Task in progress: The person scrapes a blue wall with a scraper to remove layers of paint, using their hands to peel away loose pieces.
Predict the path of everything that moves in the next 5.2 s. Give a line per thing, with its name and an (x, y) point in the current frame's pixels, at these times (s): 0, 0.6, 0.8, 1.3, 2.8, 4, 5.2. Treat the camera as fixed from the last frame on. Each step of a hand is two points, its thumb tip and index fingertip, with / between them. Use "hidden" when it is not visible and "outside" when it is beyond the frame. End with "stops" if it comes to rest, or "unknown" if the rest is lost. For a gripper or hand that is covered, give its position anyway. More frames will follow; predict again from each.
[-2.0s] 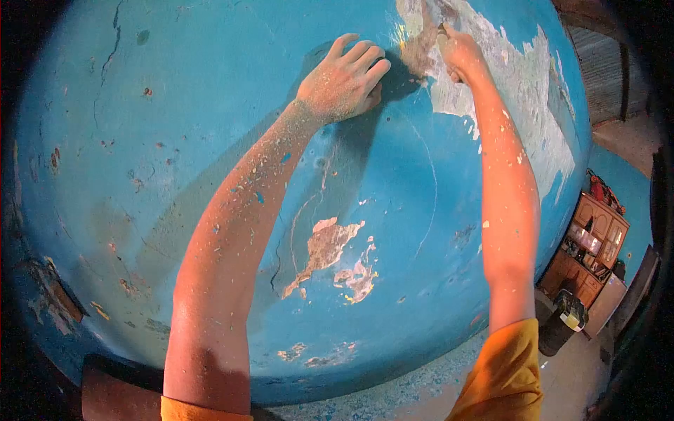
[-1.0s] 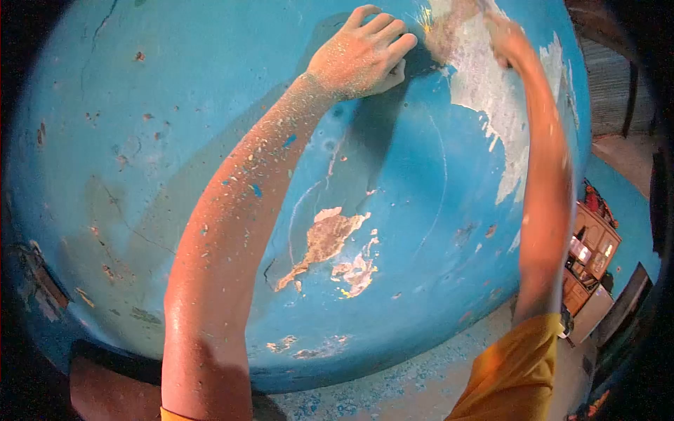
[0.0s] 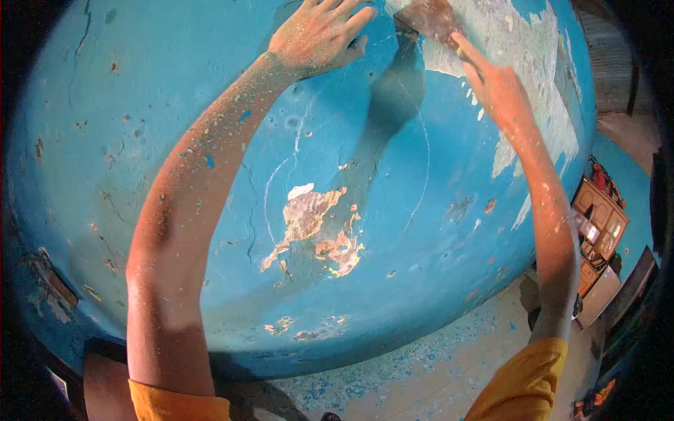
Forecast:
wide metal paint scraper: (444, 32) (435, 35) (441, 49) (412, 22) (425, 41) (438, 80) (467, 76)
left hand: (358, 41)/(366, 10) (361, 42)/(379, 8) (358, 45)/(379, 11) (363, 46)/(381, 8) (358, 42)/(378, 1) (461, 102)/(462, 89) (479, 90)/(469, 73)
right hand: (466, 66)/(456, 35) (449, 71)/(446, 43) (450, 85)/(447, 57) (435, 38)/(425, 8) (435, 74)/(435, 45) (463, 116)/(470, 110) (489, 92)/(497, 90)

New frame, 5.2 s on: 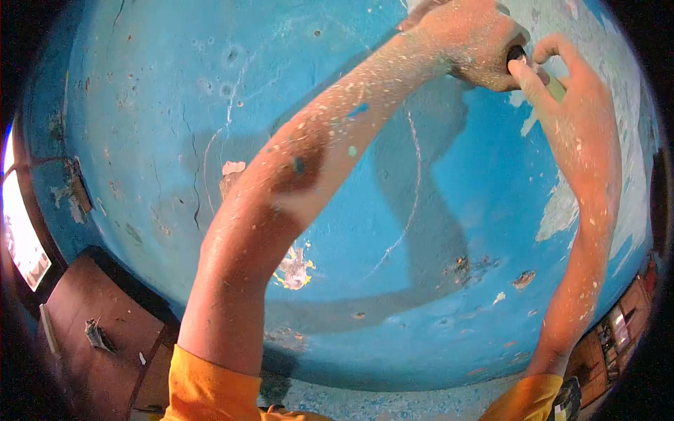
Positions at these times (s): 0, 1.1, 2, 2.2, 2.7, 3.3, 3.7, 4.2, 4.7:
wide metal paint scraper: (484, 38) (484, 18) (471, 36) (450, 74) (415, 50) (289, 35) (261, 33) (273, 21) (276, 67)
left hand: (514, 70)/(499, 45) (491, 39)/(476, 16) (472, 66)/(463, 43) (466, 107)/(467, 78) (411, 110)/(420, 83) (313, 73)/(325, 54) (303, 68)/(306, 23) (277, 16)/outside (288, 109)/(296, 78)
right hand: (513, 53)/(538, 63) (494, 37)/(517, 41) (482, 64)/(503, 62) (470, 91)/(493, 85) (417, 68)/(420, 35) (274, 74)/(294, 52) (263, 57)/(313, 26) outside outside

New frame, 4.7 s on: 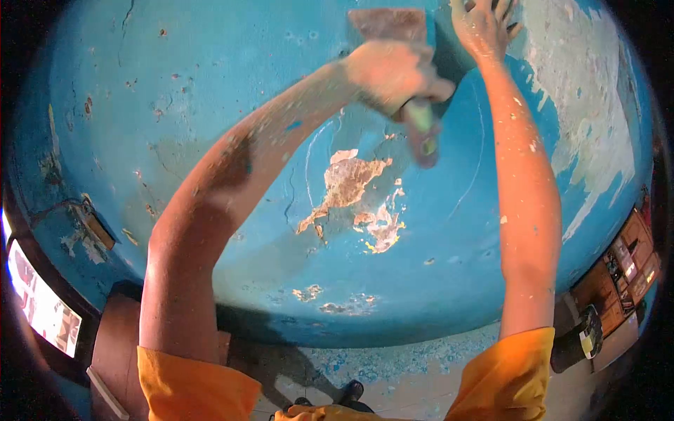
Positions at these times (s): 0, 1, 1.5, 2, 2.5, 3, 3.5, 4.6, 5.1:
wide metal paint scraper: (402, 72) (352, 218) (356, 188) (375, 141) (396, 113) (398, 130) (380, 155) (404, 132) (347, 193)
left hand: (416, 107)/(427, 85) (352, 220)/(344, 220) (361, 184)/(365, 206) (383, 140)/(374, 144) (395, 119)/(387, 122) (401, 126)/(378, 86) (383, 151)/(375, 137) (411, 128)/(405, 128) (346, 203)/(342, 200)
right hand: outside (348, 250)/(364, 229) (350, 235)/(354, 225) (372, 175)/(389, 149) (393, 144)/(407, 123) (375, 184)/(393, 159) (381, 192)/(395, 167) (408, 172)/(421, 145) (333, 231)/(356, 206)

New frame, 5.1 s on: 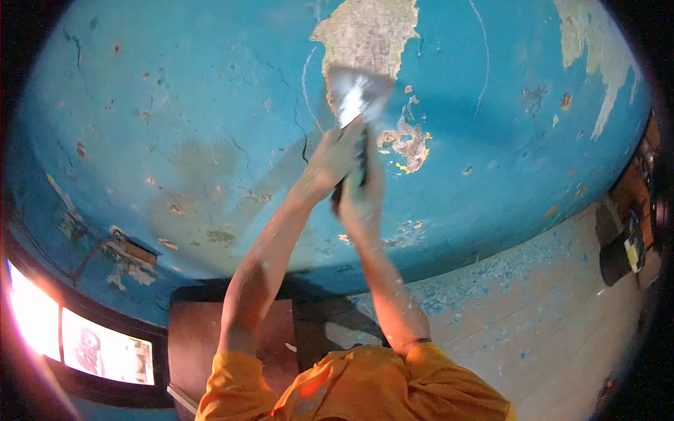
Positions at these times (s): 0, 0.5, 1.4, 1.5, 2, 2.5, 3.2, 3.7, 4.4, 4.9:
wide metal paint scraper: (357, 114) (376, 109) (440, 49) (466, 24) (415, 91) (421, 69) (435, 111) (439, 103) (407, 141) (446, 141)
left hand: (358, 124)/(355, 124) (379, 124)/(360, 127) (447, 56)/(428, 66) (470, 30)/(457, 51) (418, 97)/(406, 104) (419, 98)/(415, 77) (442, 122)/(431, 131) (439, 106)/(425, 102) (416, 148)/(394, 157) (439, 156)/(422, 164)
right hand: (353, 156)/(370, 124) (355, 143)/(374, 130) (430, 92)/(416, 88) (463, 61)/(459, 52) (414, 127)/(422, 106) (418, 110)/(420, 93) (444, 146)/(446, 121) (438, 133)/(442, 116) (364, 179)/(361, 167) (435, 167)/(429, 160)

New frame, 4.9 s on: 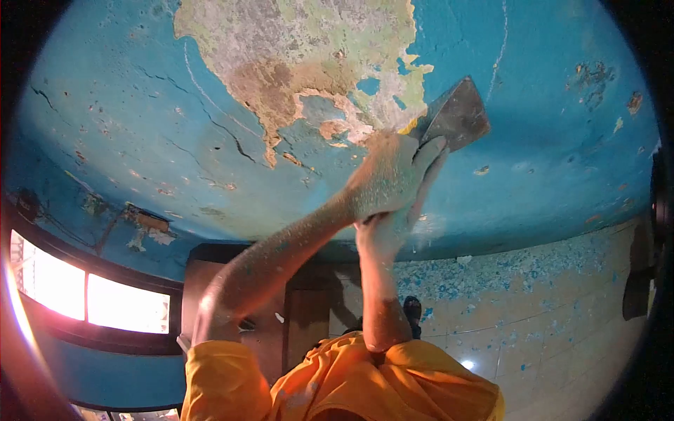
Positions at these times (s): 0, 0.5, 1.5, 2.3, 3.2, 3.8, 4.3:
wide metal paint scraper: (440, 133) (406, 175) (414, 169) (378, 186) (344, 180) (340, 198) (366, 171)
left hand: (424, 156)/(401, 163) (398, 174)/(429, 202) (402, 170)/(432, 188) (359, 187)/(382, 206) (329, 182)/(342, 199) (328, 193)/(336, 212) (357, 188)/(357, 188)
right hand: (405, 177)/(414, 157) (417, 216)/(417, 183) (420, 198)/(419, 172) (370, 224)/(382, 198) (322, 215)/(351, 193) (318, 222)/(342, 200) (328, 211)/(365, 191)

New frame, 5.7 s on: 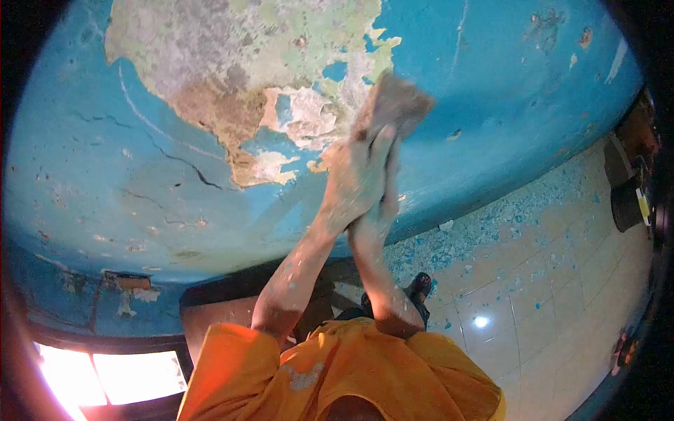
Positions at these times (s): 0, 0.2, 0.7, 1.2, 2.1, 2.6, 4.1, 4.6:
wide metal paint scraper: (385, 124) (355, 180) (325, 151) (322, 194) (327, 178) (285, 139) outside outside
left hand: (382, 136)/(372, 123) (359, 179)/(357, 193) (320, 165)/(348, 164) (307, 196)/(344, 206) (314, 186)/(354, 189) (287, 165)/(335, 172) (309, 7)/outside (312, 24)/outside
right hand: (353, 182)/(382, 152) (340, 218)/(372, 181) (333, 206)/(340, 169) (334, 238)/(336, 199) (342, 231)/(342, 192) (317, 203)/(305, 155) unknown

